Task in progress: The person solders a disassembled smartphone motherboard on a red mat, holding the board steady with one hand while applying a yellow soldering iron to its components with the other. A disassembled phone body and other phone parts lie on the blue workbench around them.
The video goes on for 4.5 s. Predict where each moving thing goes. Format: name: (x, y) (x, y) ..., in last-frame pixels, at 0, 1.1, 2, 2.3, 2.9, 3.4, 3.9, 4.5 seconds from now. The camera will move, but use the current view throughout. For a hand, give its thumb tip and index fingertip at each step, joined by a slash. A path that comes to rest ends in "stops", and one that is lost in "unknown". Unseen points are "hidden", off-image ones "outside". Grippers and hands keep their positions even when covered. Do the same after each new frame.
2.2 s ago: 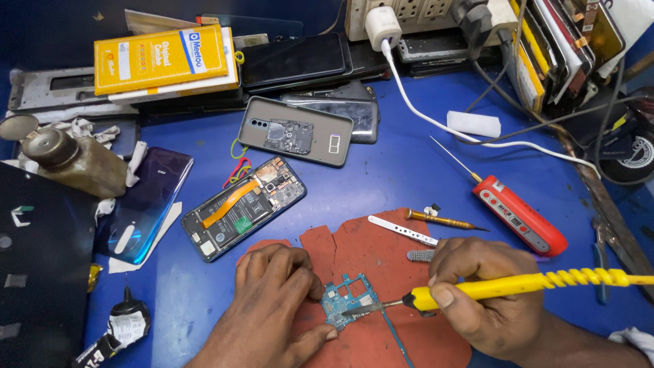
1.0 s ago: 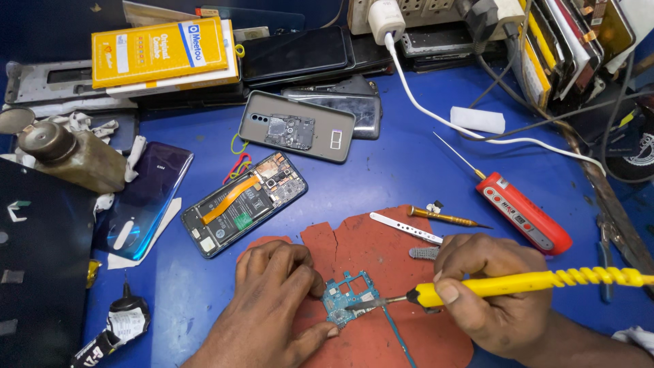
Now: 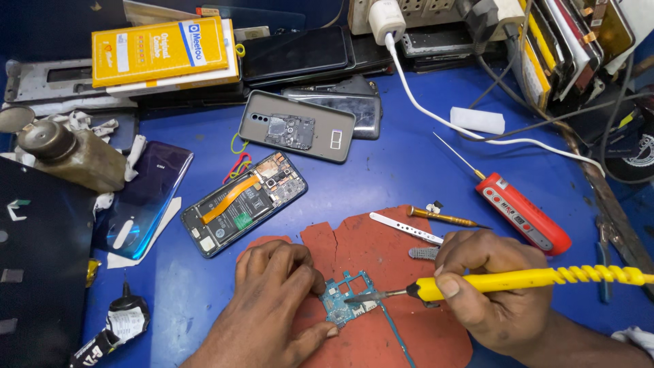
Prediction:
right hand: (444, 275)/(451, 280) (439, 276)/(445, 280) (442, 279)/(449, 284) (441, 282)/(446, 286) (439, 281)/(446, 286) (437, 282)/(445, 284) (434, 282)/(442, 285) (431, 285)/(438, 287)

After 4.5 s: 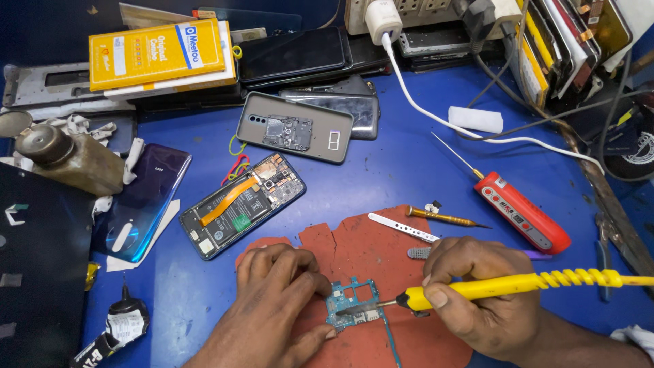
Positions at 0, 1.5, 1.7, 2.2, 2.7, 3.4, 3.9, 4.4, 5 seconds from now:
blue smartphone motherboard: (354, 307) (359, 321) (360, 323) (359, 324) stops
left hand: (326, 336)/(321, 294) (319, 348)/(338, 301) (315, 347)/(341, 303) (317, 346)/(338, 295) (315, 342)/(340, 303) (324, 345)/(344, 304) stops

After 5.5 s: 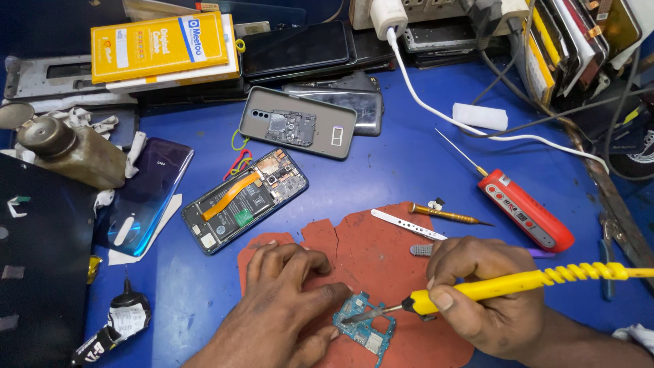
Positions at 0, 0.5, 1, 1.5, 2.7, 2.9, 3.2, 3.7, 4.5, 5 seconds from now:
blue smartphone motherboard: (364, 325) (362, 321) (360, 311) stops
left hand: (327, 341)/(343, 300) (326, 341)/(342, 297) (322, 335)/(333, 290) (324, 335)/(332, 287) (326, 334)/(331, 288) (331, 334)/(336, 287) (326, 333)/(332, 287) stops
right hand: (436, 289)/(445, 291) (438, 289)/(446, 291) (443, 281)/(448, 285) (443, 278)/(450, 282) (442, 279)/(451, 284) stops

